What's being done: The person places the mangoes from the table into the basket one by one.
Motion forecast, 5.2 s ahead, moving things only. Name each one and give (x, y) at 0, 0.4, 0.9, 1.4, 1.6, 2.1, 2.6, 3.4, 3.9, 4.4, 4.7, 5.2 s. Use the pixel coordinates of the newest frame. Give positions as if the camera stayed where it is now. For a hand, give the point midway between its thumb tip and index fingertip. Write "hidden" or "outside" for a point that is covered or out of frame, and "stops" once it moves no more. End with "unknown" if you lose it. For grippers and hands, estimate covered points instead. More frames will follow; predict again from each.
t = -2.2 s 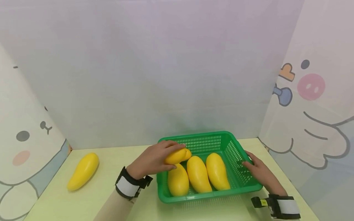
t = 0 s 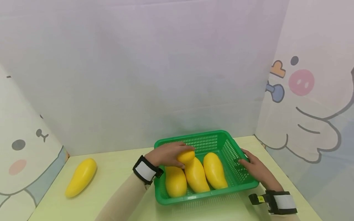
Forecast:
left hand: (192, 159) (194, 160) (196, 160) (194, 160) (194, 161) (194, 161) (194, 161) (190, 156) (183, 151) (174, 149) (168, 150) (156, 150)

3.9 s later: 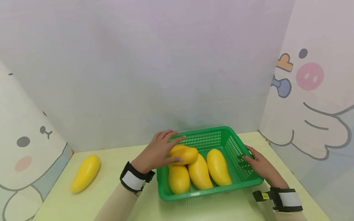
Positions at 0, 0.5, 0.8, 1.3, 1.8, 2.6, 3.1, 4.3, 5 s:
left hand: (186, 148) (177, 147) (170, 147) (159, 148) (155, 148) (149, 148) (139, 146) (107, 152) (102, 158)

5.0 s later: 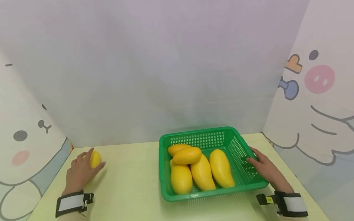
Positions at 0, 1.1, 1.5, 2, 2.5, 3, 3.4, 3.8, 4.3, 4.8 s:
large yellow mango: (88, 168) (88, 167) (88, 167) (89, 165) (90, 160) (92, 155) (96, 152) (101, 150) (108, 150) (113, 149)
left hand: (103, 155) (95, 160) (96, 160) (97, 158) (98, 153) (99, 149) (103, 147) (108, 145) (115, 146) (119, 146)

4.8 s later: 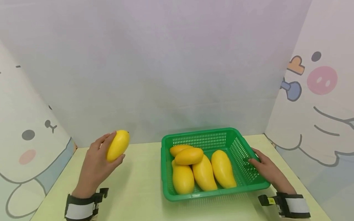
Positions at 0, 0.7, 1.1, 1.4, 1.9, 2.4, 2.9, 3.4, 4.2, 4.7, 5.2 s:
large yellow mango: (116, 148) (122, 149) (127, 151) (130, 151) (138, 153) (153, 154) (165, 154) (176, 154) (190, 156) (193, 160) (195, 164)
left hand: (122, 145) (128, 147) (133, 148) (136, 149) (143, 150) (158, 152) (170, 153) (182, 154) (197, 155) (200, 160) (202, 164)

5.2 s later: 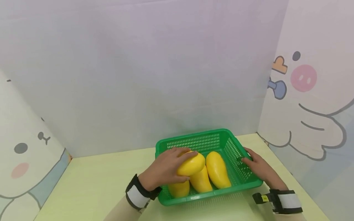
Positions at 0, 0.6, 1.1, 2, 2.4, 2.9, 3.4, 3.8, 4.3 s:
large yellow mango: (188, 165) (193, 165) (196, 167) (197, 175) (197, 176) stops
left hand: (196, 165) (201, 166) (204, 168) (206, 176) (206, 179) stops

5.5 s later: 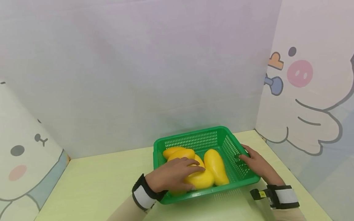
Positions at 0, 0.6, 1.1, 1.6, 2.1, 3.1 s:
left hand: (202, 179) (199, 174) (184, 164) (170, 159) (161, 154) (159, 154)

